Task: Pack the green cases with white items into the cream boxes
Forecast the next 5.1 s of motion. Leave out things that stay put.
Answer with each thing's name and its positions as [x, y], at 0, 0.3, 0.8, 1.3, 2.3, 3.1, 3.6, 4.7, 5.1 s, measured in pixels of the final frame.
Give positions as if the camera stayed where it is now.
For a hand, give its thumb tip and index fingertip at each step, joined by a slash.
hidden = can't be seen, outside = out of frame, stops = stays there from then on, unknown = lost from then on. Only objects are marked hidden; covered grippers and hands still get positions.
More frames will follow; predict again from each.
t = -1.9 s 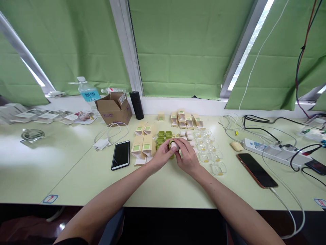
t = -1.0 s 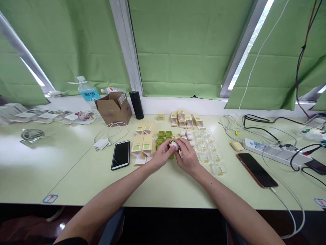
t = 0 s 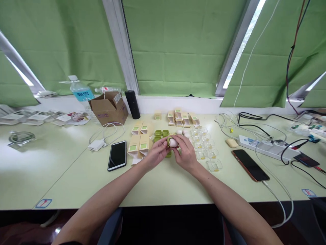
green square case: [169, 142] [165, 138] [164, 136] [162, 135] [165, 136] [171, 142] [175, 140] [176, 142] [178, 161]
white rounded item: [173, 142] [169, 139] [168, 137] [166, 135] [169, 139] hidden hidden hidden hidden
clear plastic cover: [214, 165] [214, 165] [213, 164] [177, 137] [174, 142] [175, 142] [175, 145] [175, 146] [178, 166]
left hand: [168, 142]/[173, 138] [165, 139]/[169, 133] [164, 137]/[166, 132] [163, 137]/[164, 130] [165, 141]/[166, 131] [170, 146]/[173, 137] [172, 146]/[169, 135] [172, 146]/[173, 136] [161, 131]/[163, 128]
right hand: [174, 147]/[171, 136] [179, 144]/[176, 136] [218, 168]/[216, 169] [180, 142]/[182, 143] [175, 146]/[176, 137] [175, 146]/[176, 136] [175, 145]/[179, 135] [175, 145]/[178, 141] [180, 167]/[181, 163]

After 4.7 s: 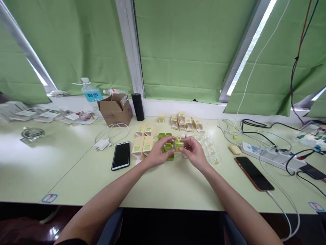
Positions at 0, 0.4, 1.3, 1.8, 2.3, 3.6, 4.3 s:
green square case: [179, 145] [181, 164] stops
clear plastic cover: [178, 149] [180, 170] stops
cream paper box: [174, 121] [174, 121] [174, 121] [174, 121] [174, 120] [177, 133] [173, 139]
left hand: [175, 149]/[176, 139] [165, 134]/[166, 130] [162, 136]/[165, 134] [169, 130]/[172, 123] [175, 126]/[173, 124] [168, 152]/[170, 142] [169, 150]/[171, 143]
right hand: [178, 148]/[181, 144] [182, 171]/[183, 166] [201, 144]/[202, 146] [190, 149]/[188, 150] [189, 150]/[187, 152] [179, 148]/[180, 136] [177, 153]/[177, 144]

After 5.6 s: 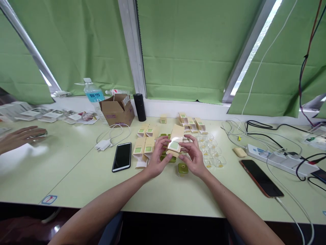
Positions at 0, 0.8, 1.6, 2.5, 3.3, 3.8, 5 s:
green square case: [183, 168] [183, 168] [183, 168] [184, 167] [192, 166] [196, 160] [181, 160]
clear plastic cover: [182, 174] [182, 174] [182, 174] [183, 174] [192, 172] [192, 162] [175, 161]
cream paper box: [176, 141] [176, 141] [174, 141] [171, 148] [180, 161] [177, 164] [176, 170]
left hand: [172, 154]/[171, 143] [172, 153]/[171, 144] [172, 153]/[169, 147] [173, 154]/[170, 138] [180, 173]/[183, 149] [172, 162]/[177, 155] [166, 164]/[177, 152]
right hand: [180, 155]/[179, 145] [177, 155]/[179, 147] [179, 154]/[177, 148] [183, 176]/[181, 166] [194, 174]/[190, 163] [194, 167]/[193, 157] [181, 167]/[180, 157]

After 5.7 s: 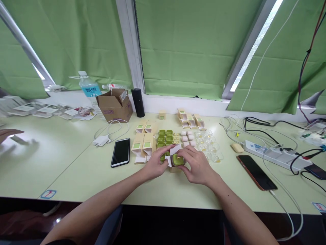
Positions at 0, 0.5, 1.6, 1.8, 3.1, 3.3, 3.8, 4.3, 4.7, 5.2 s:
left hand: [165, 161]/[175, 146] [166, 160]/[176, 146] [170, 158]/[175, 150] [173, 159]/[172, 153] [170, 164]/[173, 165] [170, 165]/[172, 165] [170, 166]/[171, 168] [169, 165]/[173, 166] [166, 164]/[172, 164] [168, 163]/[175, 160]
right hand: [180, 164]/[178, 160] [179, 158]/[177, 163] [183, 158]/[182, 146] [182, 158]/[181, 146] [183, 165]/[181, 165] [183, 166]/[181, 167] [182, 167]/[182, 171] [181, 168]/[183, 169] [189, 162]/[184, 156] [189, 167]/[186, 157]

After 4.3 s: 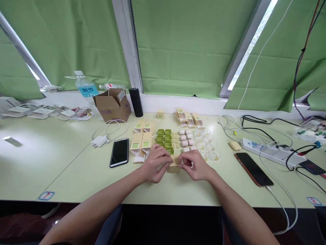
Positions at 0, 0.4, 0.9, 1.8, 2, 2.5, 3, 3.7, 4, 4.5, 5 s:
cream paper box: [175, 163] [176, 164] [178, 164] [180, 155] [173, 127] [160, 118] stops
left hand: [168, 164]/[172, 165] [164, 163]/[170, 163] [167, 162]/[174, 159] [176, 159]/[180, 149] [172, 133]/[174, 125] [160, 118]/[160, 113] [157, 121]/[159, 116] unknown
right hand: [180, 166]/[182, 167] [187, 160]/[182, 155] [187, 166]/[185, 156] [193, 147]/[190, 143] [193, 147]/[190, 143] [190, 150]/[186, 144] [187, 152]/[183, 146] [185, 153]/[181, 147] [185, 152]/[182, 147] [182, 159]/[180, 162] [181, 158]/[180, 160]

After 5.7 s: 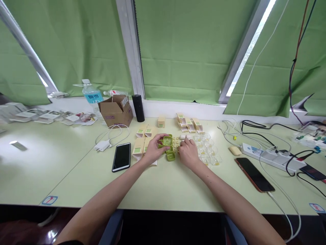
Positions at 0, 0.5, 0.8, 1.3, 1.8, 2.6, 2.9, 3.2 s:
green square case: [167, 141] [168, 145] [169, 146] [170, 146] [174, 149] [177, 153] stops
small cream plastic insert: hidden [182, 146] [182, 147] [182, 147] [181, 149] [180, 153] hidden hidden
left hand: [170, 147]/[169, 136] [171, 151]/[171, 137] [171, 151]/[172, 138] [169, 148]/[171, 142] [171, 149]/[174, 142] [176, 154]/[178, 146] [177, 155]/[179, 147] [178, 157]/[179, 149]
right hand: [181, 151]/[180, 152] [181, 147]/[183, 149] [183, 146]/[185, 144] [183, 147]/[182, 145] [182, 150]/[180, 147] [181, 152]/[177, 153] [180, 152]/[177, 155] [179, 153]/[177, 157]

